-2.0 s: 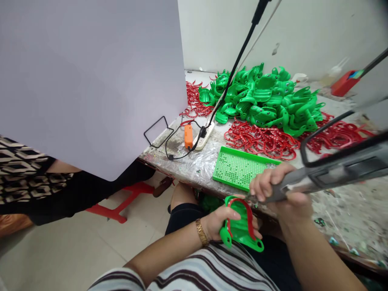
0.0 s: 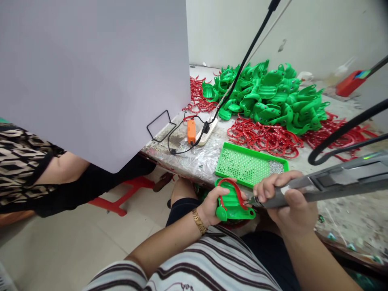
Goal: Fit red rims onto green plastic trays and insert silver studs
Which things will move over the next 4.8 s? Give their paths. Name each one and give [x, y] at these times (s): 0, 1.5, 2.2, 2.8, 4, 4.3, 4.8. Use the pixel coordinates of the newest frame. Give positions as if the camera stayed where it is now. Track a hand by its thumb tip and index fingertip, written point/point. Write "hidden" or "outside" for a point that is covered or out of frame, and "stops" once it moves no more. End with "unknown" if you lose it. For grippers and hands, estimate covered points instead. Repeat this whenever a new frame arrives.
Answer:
grey electric screwdriver: [321, 185] [291, 153] [278, 151] [319, 190] [303, 202] [305, 202] [307, 204]
left hand: [228, 190]/[241, 181] [228, 191]/[235, 187] [225, 186]/[232, 181] [225, 186]/[243, 181] [228, 191]/[232, 208] stops
right hand: [288, 191]/[280, 186] [258, 155]/[259, 161] [249, 154]/[250, 161] [328, 192]/[296, 184] [296, 217]/[273, 201] [291, 217]/[273, 201] [281, 216]/[268, 202]

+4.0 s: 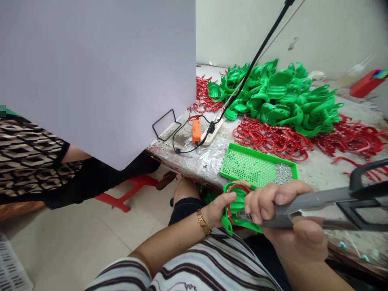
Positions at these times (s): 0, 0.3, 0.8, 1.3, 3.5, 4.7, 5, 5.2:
green plastic tray: hidden hidden hidden hidden [321, 116] [256, 204] [254, 208] [263, 222]
left hand: [234, 193]/[237, 210] [234, 194]/[237, 211] [235, 194]/[239, 210] [239, 192]/[249, 199] [277, 206]/[275, 203] [234, 170]/[273, 185] [241, 179]/[273, 193] [268, 206]/[276, 204]
right hand: [310, 226]/[284, 207] [304, 225]/[284, 207] [293, 224]/[279, 208] [277, 210]/[271, 207] [310, 127]/[314, 130] unknown

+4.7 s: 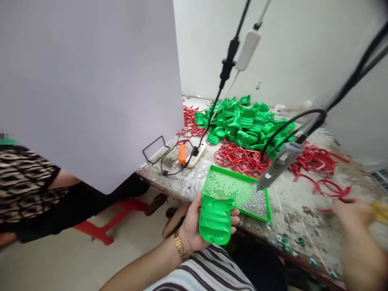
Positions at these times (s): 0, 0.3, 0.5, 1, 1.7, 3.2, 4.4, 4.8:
grey electric screwdriver: [280, 165] [280, 165] [280, 165] [280, 165] [280, 165] [280, 165] [255, 142] [241, 154]
green plastic tray: [216, 219] [217, 223] [225, 237] [233, 210] [233, 222] [227, 230] [220, 218] [215, 210]
red plastic rim: hidden [292, 209] [292, 209] [292, 209] [262, 216] [229, 214] [219, 202] [214, 195]
left hand: [200, 190]/[230, 202] [206, 197]/[233, 209] [228, 221]/[239, 220] [248, 225]/[252, 197] [222, 192]/[247, 209] [219, 202]/[245, 216] [215, 220]/[232, 212] [212, 209]/[227, 204]

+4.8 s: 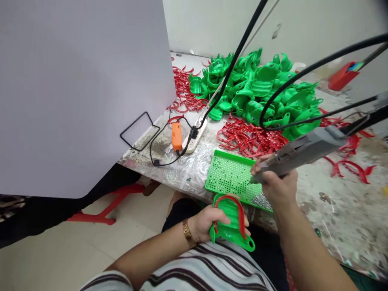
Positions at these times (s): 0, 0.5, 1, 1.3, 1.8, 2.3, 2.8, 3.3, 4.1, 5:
grey electric screwdriver: [300, 152] [283, 167] [287, 172] [302, 207] [305, 221] [302, 219] [303, 213] [306, 220] [283, 180] [310, 211]
green plastic tray: [230, 221] [226, 220] [227, 220] [232, 225] [238, 232] [239, 232] [238, 238] [234, 238] [235, 235] [231, 227]
red plastic rim: [230, 205] [222, 205] [223, 205] [227, 209] [234, 216] [235, 214] [234, 216] [231, 218] [231, 217] [226, 214]
left hand: [228, 223]/[246, 211] [223, 223]/[243, 210] [224, 222]/[243, 210] [229, 227]/[248, 228] [236, 239]/[256, 232] [239, 240]/[258, 228] [236, 240]/[255, 231] [234, 234]/[248, 241] [231, 236]/[254, 236] [230, 230]/[245, 227]
right hand: [257, 169]/[259, 159] [251, 169]/[253, 174] [252, 172]/[255, 175] [331, 218]/[296, 198] [324, 242]/[289, 212] [294, 221]/[282, 210] [303, 242]/[276, 213] [340, 261]/[289, 214] [247, 183]/[251, 182] [301, 210]/[289, 198]

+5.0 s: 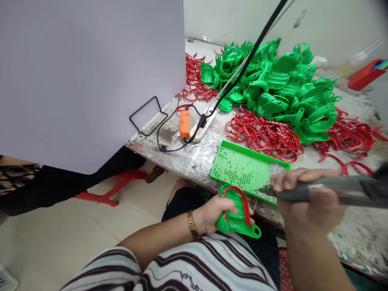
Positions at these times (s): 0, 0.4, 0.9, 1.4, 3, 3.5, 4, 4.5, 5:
grey electric screwdriver: [330, 192] [332, 221] [327, 218] [321, 213] hidden [335, 238] [339, 244] [339, 241] [367, 256]
green plastic tray: [236, 211] [236, 208] [236, 208] [233, 206] [227, 203] [234, 205] [236, 207] [234, 209] [233, 224]
red plastic rim: [237, 195] [237, 191] [236, 191] [234, 190] [226, 187] [236, 188] [238, 190] [237, 192] [234, 203]
left hand: [236, 213]/[250, 212] [239, 212]/[250, 210] [239, 212]/[247, 206] [235, 208]/[241, 201] [231, 194]/[239, 199] [226, 180]/[250, 196] [233, 182]/[253, 197] [234, 185]/[242, 201] [229, 189]/[244, 213]
right hand: [319, 192]/[304, 183] [317, 229]/[299, 212] [295, 217]/[288, 210] [313, 232]/[290, 213] unknown

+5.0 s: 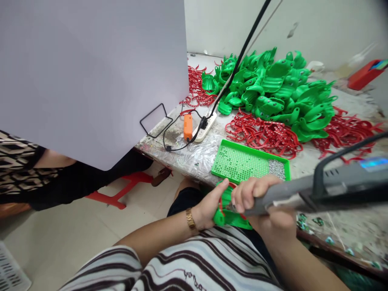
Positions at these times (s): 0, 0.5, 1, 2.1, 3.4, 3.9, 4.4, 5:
grey electric screwdriver: [309, 195] [369, 202] outside outside hidden hidden outside [363, 145]
green plastic tray: [229, 208] [218, 209] hidden hidden hidden hidden hidden hidden
left hand: [226, 178]/[239, 199] [219, 198]/[221, 204] [215, 189]/[218, 192] [190, 200]/[193, 198] unknown
right hand: [301, 218]/[269, 195] [357, 206]/[315, 191] outside/[354, 217] outside/[382, 253] unknown

